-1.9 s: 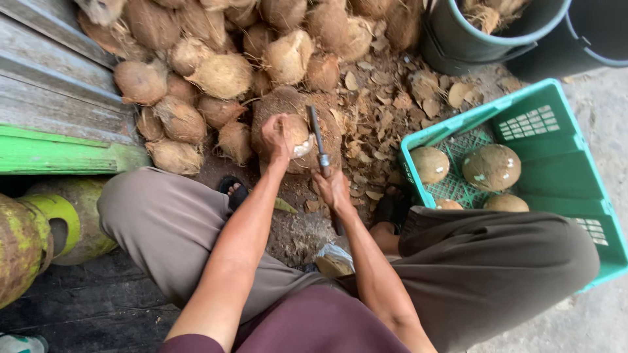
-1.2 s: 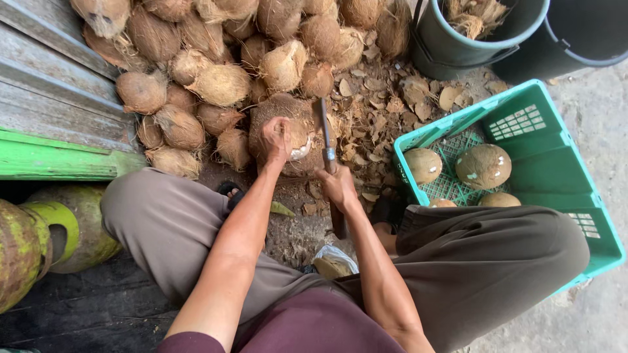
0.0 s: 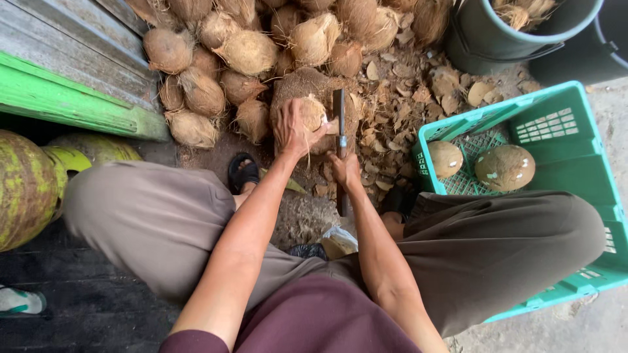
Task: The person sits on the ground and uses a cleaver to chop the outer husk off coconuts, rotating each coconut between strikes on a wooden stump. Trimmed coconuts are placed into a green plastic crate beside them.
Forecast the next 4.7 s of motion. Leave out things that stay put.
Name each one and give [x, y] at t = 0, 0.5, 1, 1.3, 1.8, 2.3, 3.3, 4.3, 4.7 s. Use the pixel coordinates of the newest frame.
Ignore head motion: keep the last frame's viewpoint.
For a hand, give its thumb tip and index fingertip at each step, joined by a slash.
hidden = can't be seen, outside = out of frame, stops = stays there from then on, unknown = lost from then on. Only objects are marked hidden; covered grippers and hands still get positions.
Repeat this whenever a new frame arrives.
partly shelled coconut: [306, 119] [291, 117] [304, 116] [312, 117] stops
cleaver with wooden handle: [341, 145] [336, 138] [404, 134] [352, 138] [343, 146] [347, 140] [350, 132] [343, 145] [348, 147]
left hand: [327, 127]/[303, 105] [303, 116]/[278, 97] [313, 125]/[295, 99] [321, 102]/[314, 99] [306, 92]/[305, 107] stops
right hand: [327, 151]/[333, 165] [325, 148]/[331, 158] [383, 132]/[383, 142] [342, 143]/[347, 153] [333, 147]/[340, 161] [334, 145]/[342, 158] [334, 135]/[338, 149] [333, 149]/[341, 163] [335, 149]/[339, 161]

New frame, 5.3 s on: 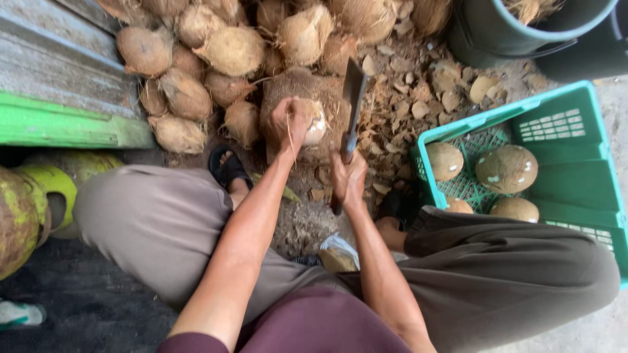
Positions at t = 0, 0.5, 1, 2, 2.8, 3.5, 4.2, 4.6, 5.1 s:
cleaver with wooden handle: [349, 142] [336, 157] [346, 142] [333, 148] [337, 144] [328, 156] [324, 157] [335, 149] [339, 152]
left hand: [295, 101]/[297, 111] [291, 100]/[293, 109] [293, 99]/[294, 108] [283, 98]/[284, 99] [293, 100]/[293, 104] [283, 106]/[285, 106] [304, 115]/[277, 97] [298, 107]/[289, 107] [304, 111]/[293, 104]
right hand: [333, 153]/[337, 167] [325, 161]/[331, 176] [331, 150]/[339, 168] [319, 154]/[326, 166] [326, 154]/[332, 166] [318, 163]/[321, 173] [310, 165]/[317, 175] [325, 157]/[331, 170] [327, 162]/[331, 169]

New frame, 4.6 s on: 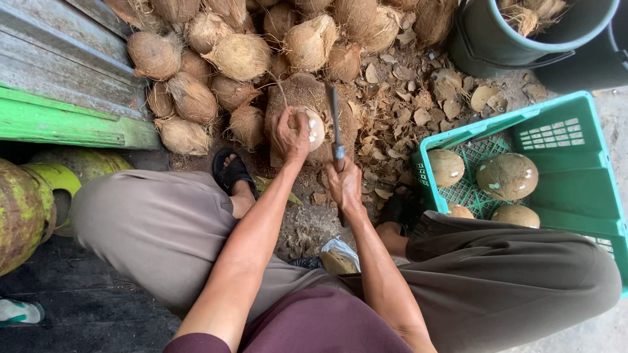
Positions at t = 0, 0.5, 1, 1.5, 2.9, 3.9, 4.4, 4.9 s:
cleaver with wooden handle: [339, 153] [342, 157] [344, 158] [354, 143] [356, 142] [338, 148] [351, 143] [351, 149]
right hand: [329, 161]/[334, 173] [330, 166]/[334, 173] [331, 169]/[333, 177] [338, 159]/[342, 170] [338, 152]/[343, 167] [330, 160]/[333, 172] [334, 147]/[341, 164] [338, 153]/[342, 164]

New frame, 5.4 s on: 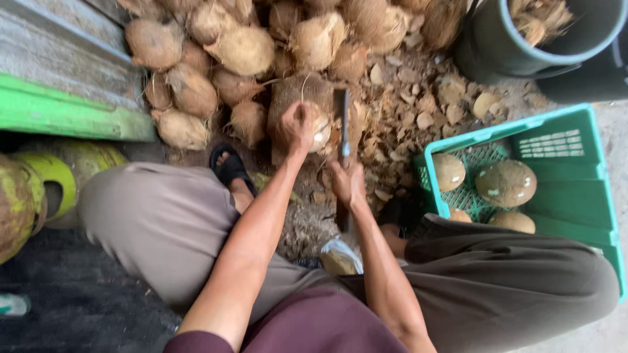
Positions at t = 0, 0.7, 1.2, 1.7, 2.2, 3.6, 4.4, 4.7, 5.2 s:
cleaver with wooden handle: [344, 152] [337, 154] [337, 162] [357, 142] [345, 152] [344, 155] [338, 156] [353, 155] [359, 147]
left hand: [308, 99]/[311, 109] [318, 106]/[308, 101] [310, 105]/[303, 98] [301, 97]/[293, 107] [305, 102]/[293, 110] [300, 105]/[289, 109] [302, 100]/[304, 103] stops
right hand: [333, 158]/[340, 171] [322, 161]/[329, 174] [322, 172]/[327, 183] [342, 152]/[345, 158] [328, 159]/[333, 168] [331, 167]/[339, 179] [330, 166]/[334, 177] [334, 164]/[334, 172] [341, 153]/[343, 168]

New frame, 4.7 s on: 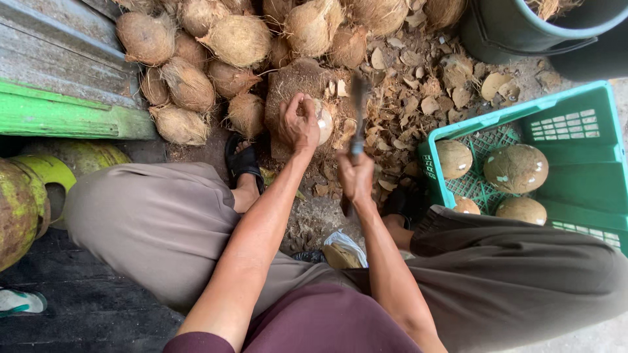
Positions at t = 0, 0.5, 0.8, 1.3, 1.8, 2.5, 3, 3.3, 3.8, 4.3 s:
cleaver with wooden handle: [356, 147] [362, 139] [342, 153] [341, 156] [349, 145] [353, 141] [346, 145] [351, 137] [342, 145] [345, 145]
left hand: [309, 100]/[307, 101] [308, 98]/[305, 99] [306, 99]/[299, 92] [292, 98]/[286, 103] [298, 94]/[305, 101] [301, 95]/[306, 101] [299, 97]/[305, 106] [300, 97]/[307, 106] [295, 99]/[301, 104] [298, 94]/[306, 103]
right hand: [337, 158]/[337, 165] [344, 146]/[347, 162] [331, 160]/[336, 170] [330, 165]/[340, 177] [336, 152]/[342, 167] [334, 146]/[340, 161] [339, 152]/[340, 164] [337, 145]/[346, 161] [328, 154]/[340, 167] [331, 153]/[337, 165]

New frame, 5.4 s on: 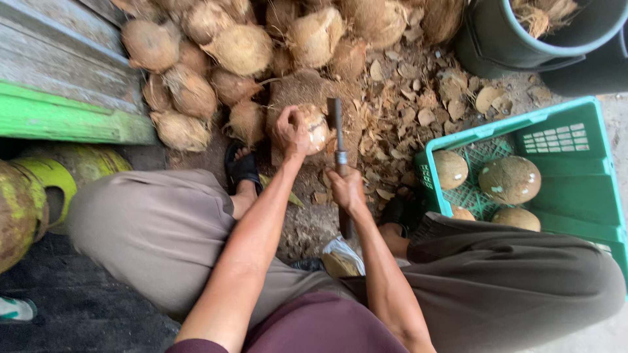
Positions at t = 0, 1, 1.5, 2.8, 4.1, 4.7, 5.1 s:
cleaver with wooden handle: [341, 160] [362, 145] [352, 150] [350, 156] [355, 146] [352, 149] [337, 163]
right hand: [330, 166]/[333, 177] [344, 153]/[348, 169] [334, 160]/[339, 173] [334, 163]/[334, 172] [338, 155]/[344, 170] [337, 157]/[343, 171] [327, 172]/[334, 184]

